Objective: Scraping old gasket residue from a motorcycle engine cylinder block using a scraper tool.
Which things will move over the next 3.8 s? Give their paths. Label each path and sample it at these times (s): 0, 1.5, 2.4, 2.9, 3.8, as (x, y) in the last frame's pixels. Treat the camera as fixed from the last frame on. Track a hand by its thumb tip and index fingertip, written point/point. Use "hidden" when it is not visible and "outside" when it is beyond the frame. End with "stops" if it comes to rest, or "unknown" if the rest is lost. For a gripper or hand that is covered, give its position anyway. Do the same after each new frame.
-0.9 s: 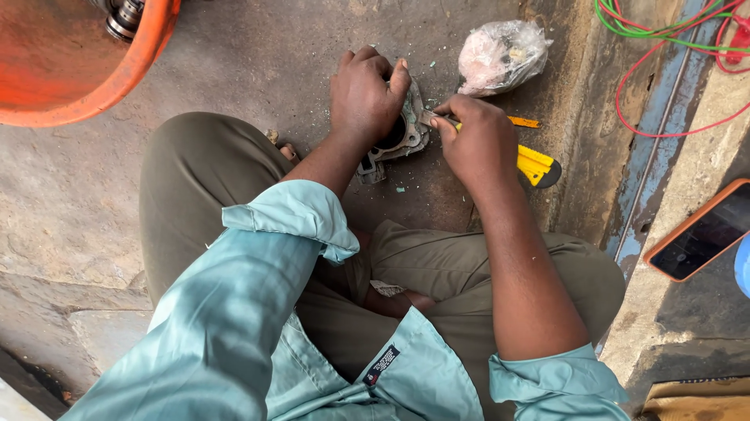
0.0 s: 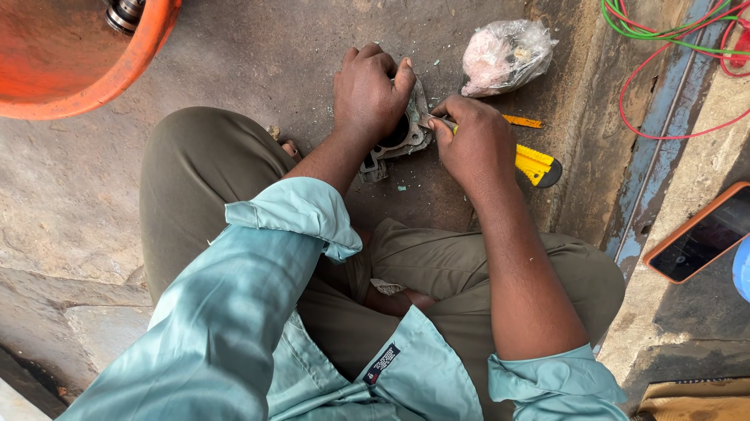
yellow scraper with black end: (521, 158) (490, 171) (495, 128) (487, 91) (467, 114)
left hand: (405, 64)/(392, 82) (410, 58)/(389, 86) (418, 63)/(402, 70) (422, 71)/(405, 80) (420, 92)/(406, 53)
right hand: (432, 125)/(441, 115) (417, 113)/(429, 104) (420, 122)/(412, 114) (460, 67)/(460, 62) (439, 120)/(459, 107)

